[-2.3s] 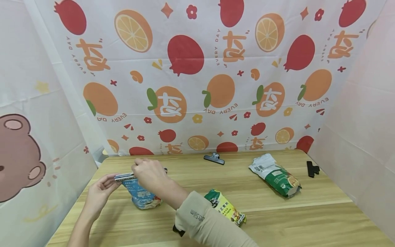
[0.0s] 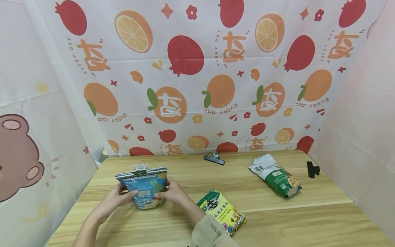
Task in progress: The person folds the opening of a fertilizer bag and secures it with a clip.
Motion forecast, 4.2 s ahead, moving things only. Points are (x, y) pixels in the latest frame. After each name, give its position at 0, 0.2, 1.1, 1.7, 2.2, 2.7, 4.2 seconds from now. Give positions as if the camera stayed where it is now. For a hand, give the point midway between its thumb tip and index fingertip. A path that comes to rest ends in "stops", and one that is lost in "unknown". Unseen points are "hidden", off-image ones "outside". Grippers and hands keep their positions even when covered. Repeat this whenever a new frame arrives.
blue snack bag: (145, 190) (145, 189) (146, 182) (148, 181) (148, 182) (147, 186) (146, 191)
wide piano-key patterned clip: (141, 172) (142, 171) (144, 161) (146, 159) (148, 159) (150, 164) (151, 173)

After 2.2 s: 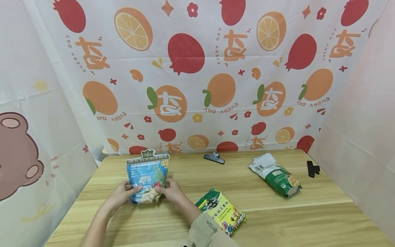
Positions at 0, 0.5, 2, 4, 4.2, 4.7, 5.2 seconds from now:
blue snack bag: (147, 182) (147, 186) (146, 190) stops
wide piano-key patterned clip: (148, 158) (150, 163) (151, 172) stops
left hand: (125, 185) (124, 187) (124, 190) (129, 181) (149, 181) (185, 214) (189, 218)
right hand: (147, 186) (146, 189) (149, 188) (158, 183) (173, 178) (211, 192) (211, 200)

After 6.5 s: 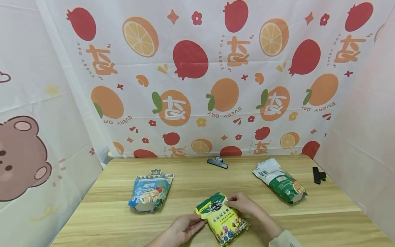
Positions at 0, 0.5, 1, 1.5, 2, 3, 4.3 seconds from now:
yellow and green fertilizer bag: (221, 218) (221, 217) (219, 214) (219, 213) (219, 212) (215, 201) (214, 193)
left hand: (191, 218) (191, 216) (190, 206) (195, 209) (199, 217) (194, 205) (193, 194)
right hand: (215, 205) (216, 205) (215, 203) (217, 206) (219, 209) (214, 200) (213, 190)

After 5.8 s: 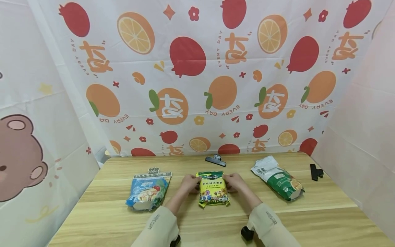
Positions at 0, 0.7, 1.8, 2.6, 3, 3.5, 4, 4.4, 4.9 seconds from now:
left hand: (190, 181) (187, 179) (189, 175) (189, 182) (190, 184) (195, 180) (204, 185) stops
right hand: (212, 179) (211, 177) (217, 174) (220, 172) (211, 178) (210, 182) (208, 185) stops

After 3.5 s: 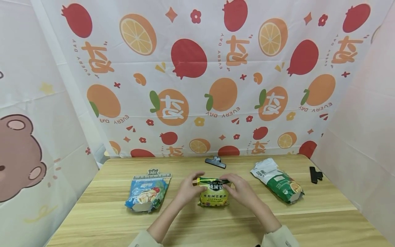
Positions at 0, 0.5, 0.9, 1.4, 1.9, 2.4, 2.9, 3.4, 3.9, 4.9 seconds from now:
left hand: (195, 181) (204, 187) (205, 186) (204, 187) (203, 188) (197, 188) (198, 187) (202, 188) stops

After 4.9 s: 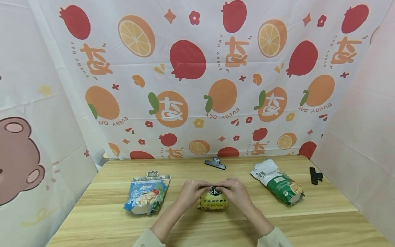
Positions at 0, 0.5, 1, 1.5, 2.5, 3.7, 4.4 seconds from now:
right hand: (205, 188) (206, 188) (206, 190) (207, 190) (215, 188) (215, 163) (213, 169)

